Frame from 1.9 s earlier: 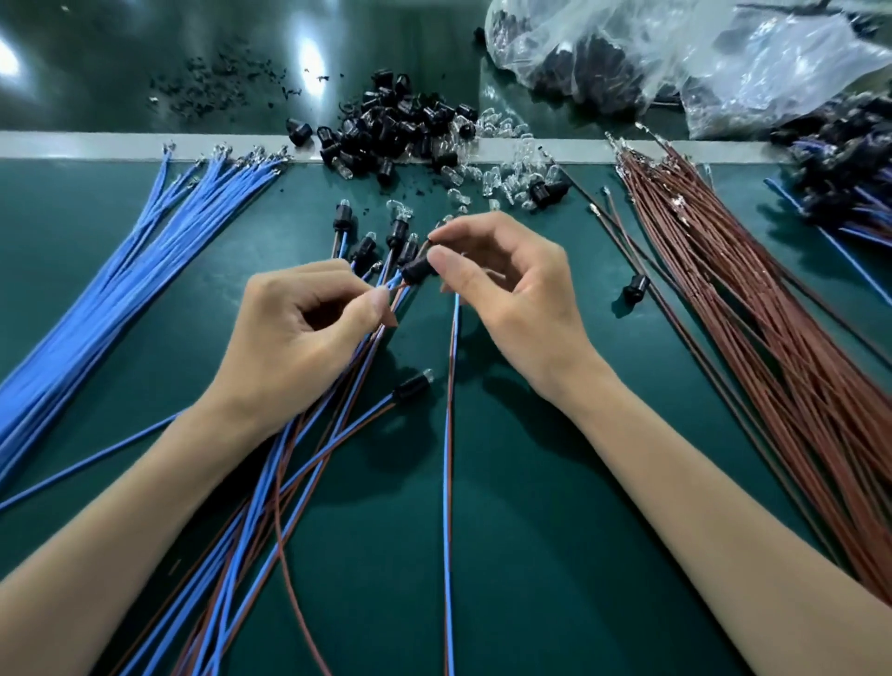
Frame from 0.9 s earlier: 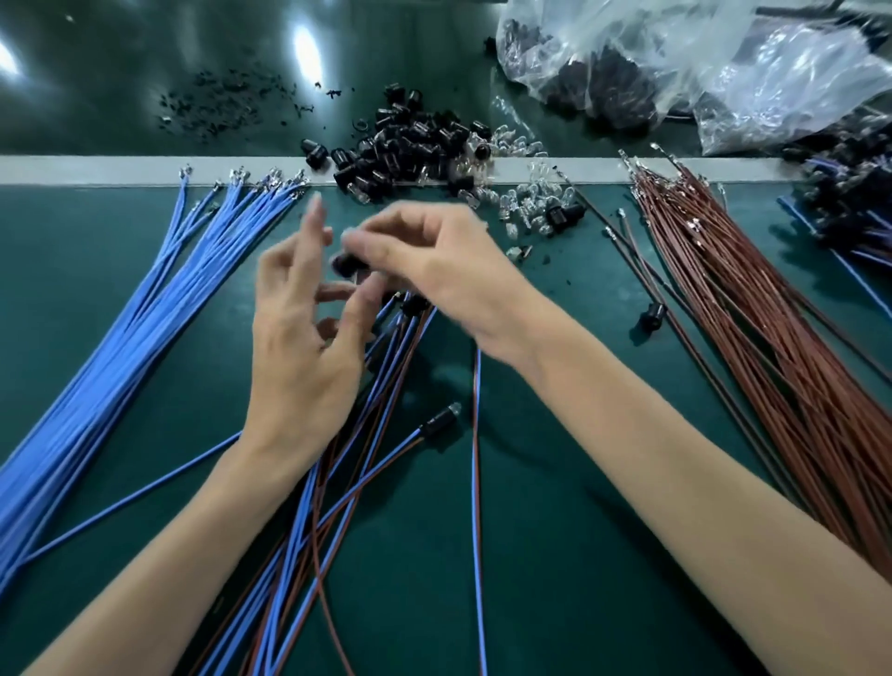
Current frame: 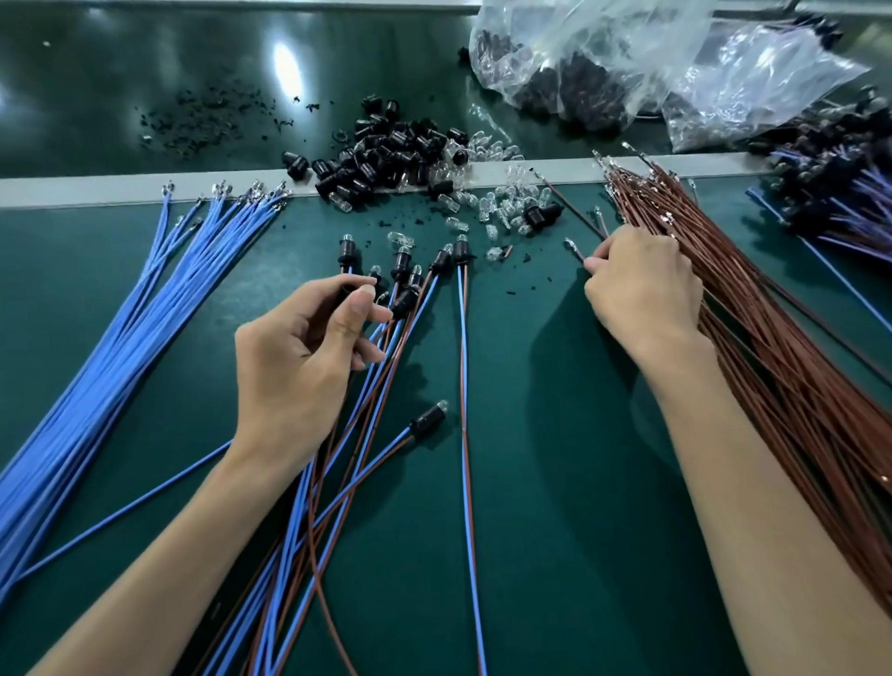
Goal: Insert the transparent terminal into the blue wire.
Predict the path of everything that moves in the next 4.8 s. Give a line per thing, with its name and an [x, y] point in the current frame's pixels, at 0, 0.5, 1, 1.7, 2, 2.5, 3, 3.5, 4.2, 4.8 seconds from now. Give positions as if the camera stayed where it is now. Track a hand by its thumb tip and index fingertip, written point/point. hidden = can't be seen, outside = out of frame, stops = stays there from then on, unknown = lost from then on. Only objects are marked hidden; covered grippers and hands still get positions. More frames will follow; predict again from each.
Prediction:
black terminal socket: [348, 294] [388, 315] [375, 314] [390, 337] [401, 350] [405, 346] [385, 322] [398, 327] [412, 347] [407, 341]
brown wire with metal tip: [725, 411] [595, 380] [419, 325] [404, 283] [431, 295] [534, 276] [634, 239] [672, 220] [632, 244] [580, 260]
left hand: [366, 290]/[375, 280] [401, 316]/[419, 300] [390, 316]/[411, 330] [414, 336]/[431, 345] [427, 348]/[438, 352] [428, 349]/[437, 340] [408, 328]/[414, 317] [421, 331]/[427, 321] [434, 357]/[428, 338] [433, 350]/[427, 332]
right hand: [592, 260]/[601, 257] [502, 158]/[503, 145] [460, 113]/[473, 108] [508, 106]/[499, 113] [412, 275]/[391, 308] [436, 274]/[414, 314] [499, 231]/[490, 249] [502, 227]/[496, 243] [422, 285]/[435, 285] [414, 297]/[423, 299]

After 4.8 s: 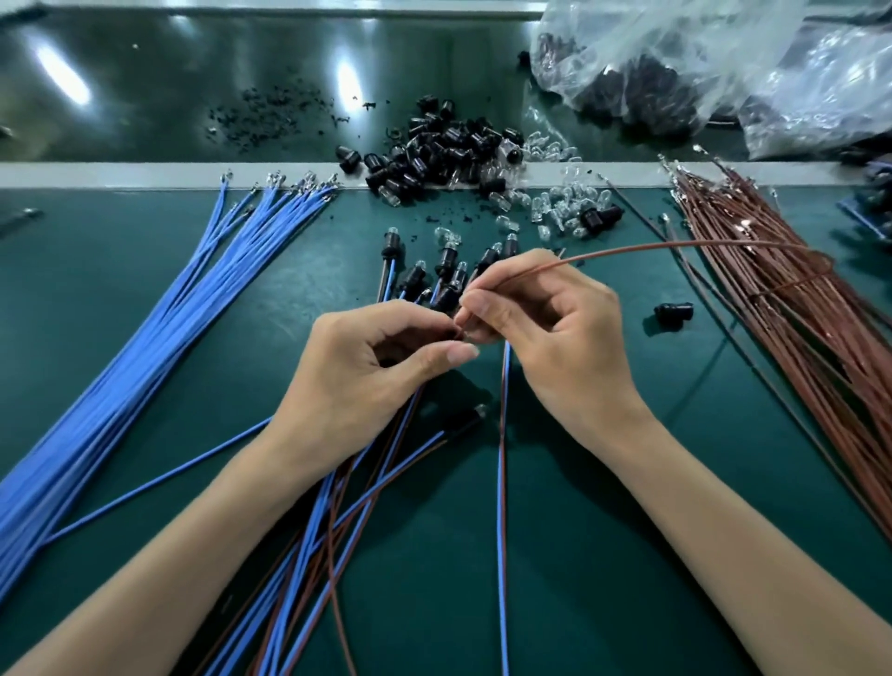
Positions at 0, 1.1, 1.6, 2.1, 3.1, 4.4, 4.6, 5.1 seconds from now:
black terminal socket: [449, 337] [462, 329] [457, 321] [449, 300] [451, 303] [454, 311] [444, 315] [447, 339]
brown wire with metal tip: [669, 244] [681, 250] [681, 252] [673, 299] [699, 371] [698, 424] [696, 427] [701, 432]
left hand: [476, 349]/[471, 329] [463, 336]/[480, 331] [454, 324]/[479, 322] [452, 326]/[452, 294] [445, 323]/[440, 293] [447, 318]/[441, 293] [445, 321]/[440, 291] [437, 329]/[439, 338]
right hand: [460, 291]/[470, 293] [482, 269]/[495, 273] [481, 268]/[490, 267] [478, 273]/[483, 275] [466, 302]/[468, 297] [471, 283]/[454, 271] [455, 314]/[452, 304] [456, 331]/[452, 319]

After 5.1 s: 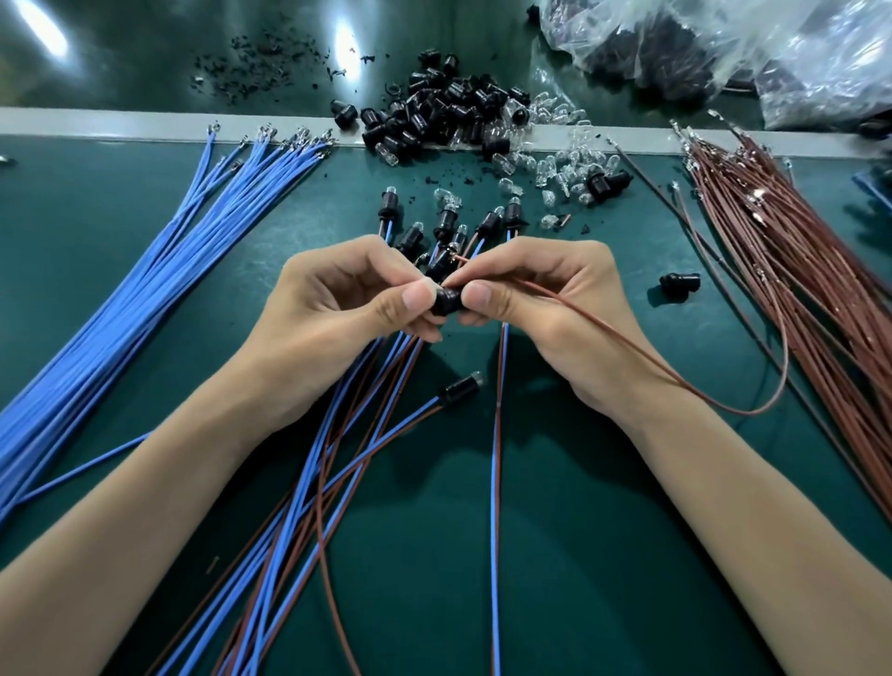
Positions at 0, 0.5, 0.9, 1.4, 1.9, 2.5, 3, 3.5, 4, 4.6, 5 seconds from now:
black terminal socket: [445, 300] [455, 285] [447, 292] [446, 292] [437, 293] [436, 280] [434, 286] [449, 279] [442, 284] [430, 267] [437, 270]
brown wire with metal tip: [708, 400] [709, 396] [707, 396] [705, 392] [701, 400] [699, 406] [701, 399] [706, 391] [698, 397] [690, 408] [695, 408]
left hand: [434, 287]/[436, 297] [432, 274]/[447, 276] [426, 275]/[408, 313] [427, 280]/[403, 319] [417, 282]/[400, 319] [426, 253]/[402, 298] [418, 262]/[411, 304] [429, 274]/[427, 290] [423, 271]/[416, 305] [416, 240]/[422, 283] [433, 272]/[440, 293]
right hand: [454, 293]/[450, 279] [466, 272]/[463, 270] [456, 272]/[450, 273] [450, 273]/[448, 275] [445, 278]/[445, 280] [440, 276]/[440, 267] [446, 283]/[444, 277] [455, 267]/[457, 263] [453, 274]/[451, 270] [443, 261]/[442, 253] [448, 262]/[448, 253]

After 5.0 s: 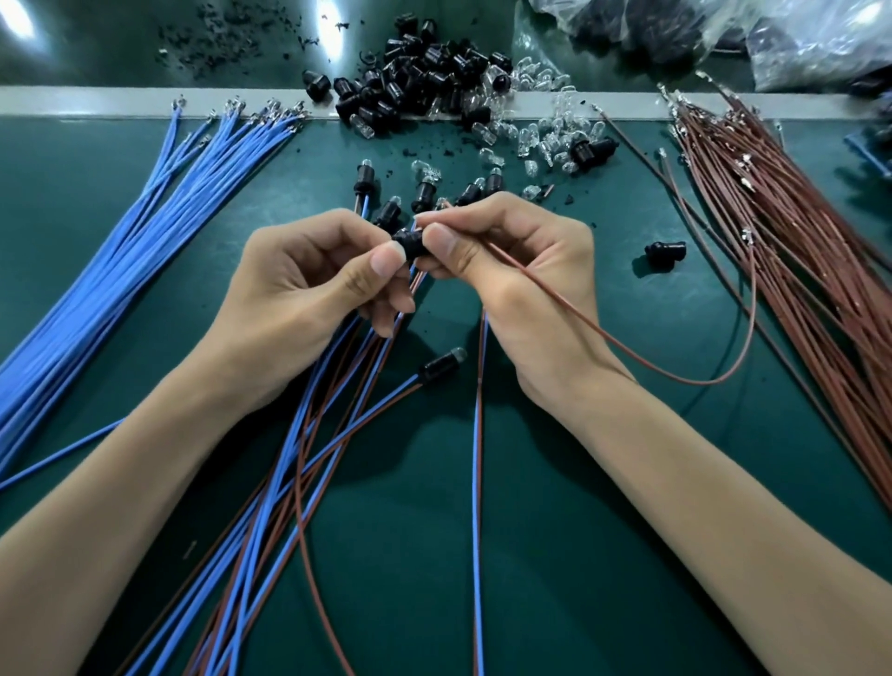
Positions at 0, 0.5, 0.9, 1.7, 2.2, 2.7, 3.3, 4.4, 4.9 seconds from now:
black terminal socket: [410, 244] [412, 244] [416, 237] [396, 243] [398, 245] [408, 251] [415, 266] [407, 250] [422, 257]
brown wire with metal tip: [676, 378] [678, 377] [681, 385] [699, 344] [674, 347] [683, 313] [671, 314] outside outside
left hand: [404, 245]/[414, 267] [405, 262]/[420, 271] [412, 252]/[409, 260] [416, 255]/[407, 224] [415, 258]/[406, 227] [426, 265]/[419, 239] [431, 278]/[430, 258] [423, 259]/[418, 248] [435, 270]/[431, 260]
right hand: [423, 235]/[421, 226] [426, 236]/[424, 227] [430, 226]/[430, 222] [469, 209]/[467, 187] [447, 230]/[431, 218] [425, 245]/[440, 244] [423, 255]/[426, 247] [659, 164]/[687, 150] [687, 200]/[705, 189]

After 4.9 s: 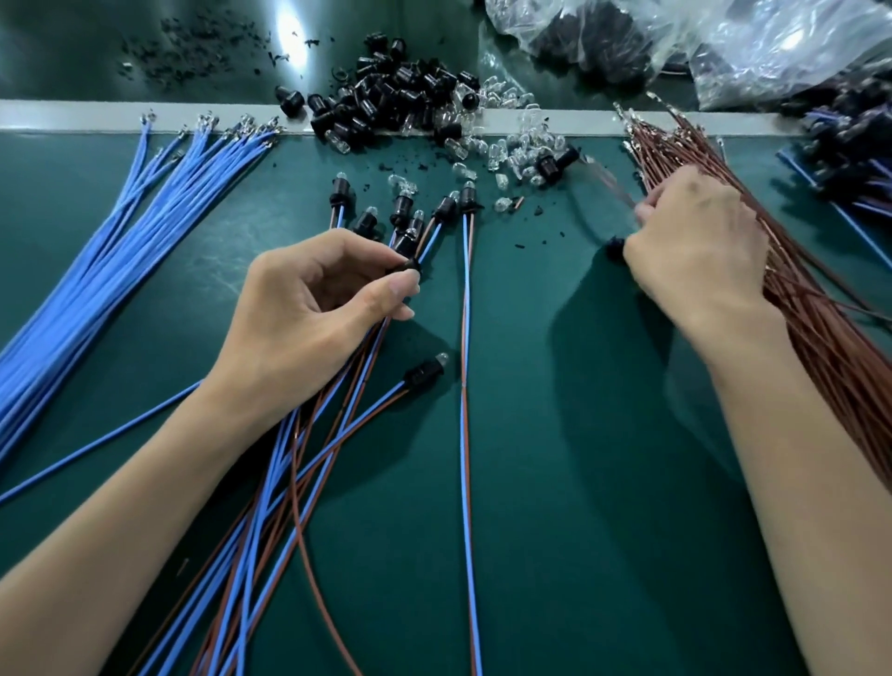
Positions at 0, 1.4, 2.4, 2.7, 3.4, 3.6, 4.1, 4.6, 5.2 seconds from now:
black terminal socket: [404, 268] [432, 343] [420, 286] [401, 268] [410, 278] [410, 272] [411, 275] [426, 300] [425, 292]
brown wire with metal tip: [739, 348] [472, 198] [593, 190] [588, 169] [614, 222] [606, 231] [478, 214] [427, 271] [375, 353]
left hand: [417, 280]/[412, 271] [445, 345]/[447, 337] [426, 301]/[427, 274] [413, 284]/[411, 262] [419, 290]/[425, 268] [418, 282]/[424, 259] [422, 288]/[432, 279] [435, 308]/[447, 298] [432, 303]/[437, 290]
right hand: [643, 210]/[659, 200] [415, 207]/[400, 256] [439, 226]/[434, 249] [481, 187]/[473, 216] [420, 234]/[420, 241] [418, 239]/[415, 226] [487, 176]/[476, 214] [420, 245]/[421, 278] [466, 201]/[462, 226]

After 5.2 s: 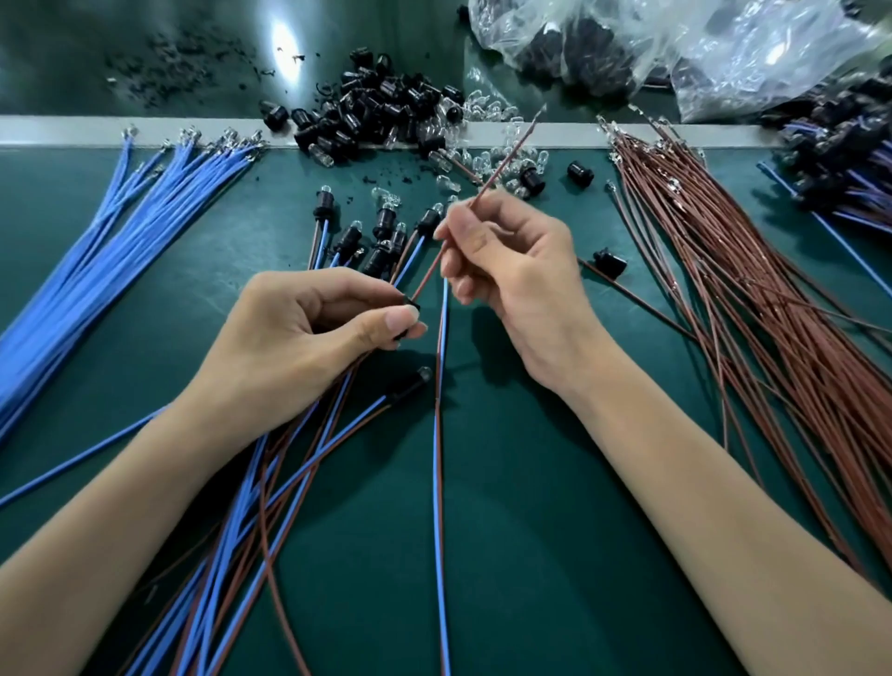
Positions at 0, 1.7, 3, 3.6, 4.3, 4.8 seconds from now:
black terminal socket: [406, 307] hidden hidden [355, 250] [351, 294] [357, 294]
brown wire with metal tip: [355, 369] [277, 412] [267, 430] [264, 425] [264, 452] [262, 450]
blue wire with metal tip: hidden hidden [191, 231] [417, 227] [433, 258] [545, 190]
left hand: [413, 318]/[418, 305] [252, 214]/[236, 212] [276, 179]/[257, 211] [380, 250]/[379, 284] [396, 284]/[390, 308] [392, 290]/[382, 320]
right hand: [448, 215]/[444, 240] [324, 245]/[326, 246] [328, 222]/[326, 264] [461, 149]/[453, 185] [469, 191]/[452, 216] [581, 159]/[531, 178]

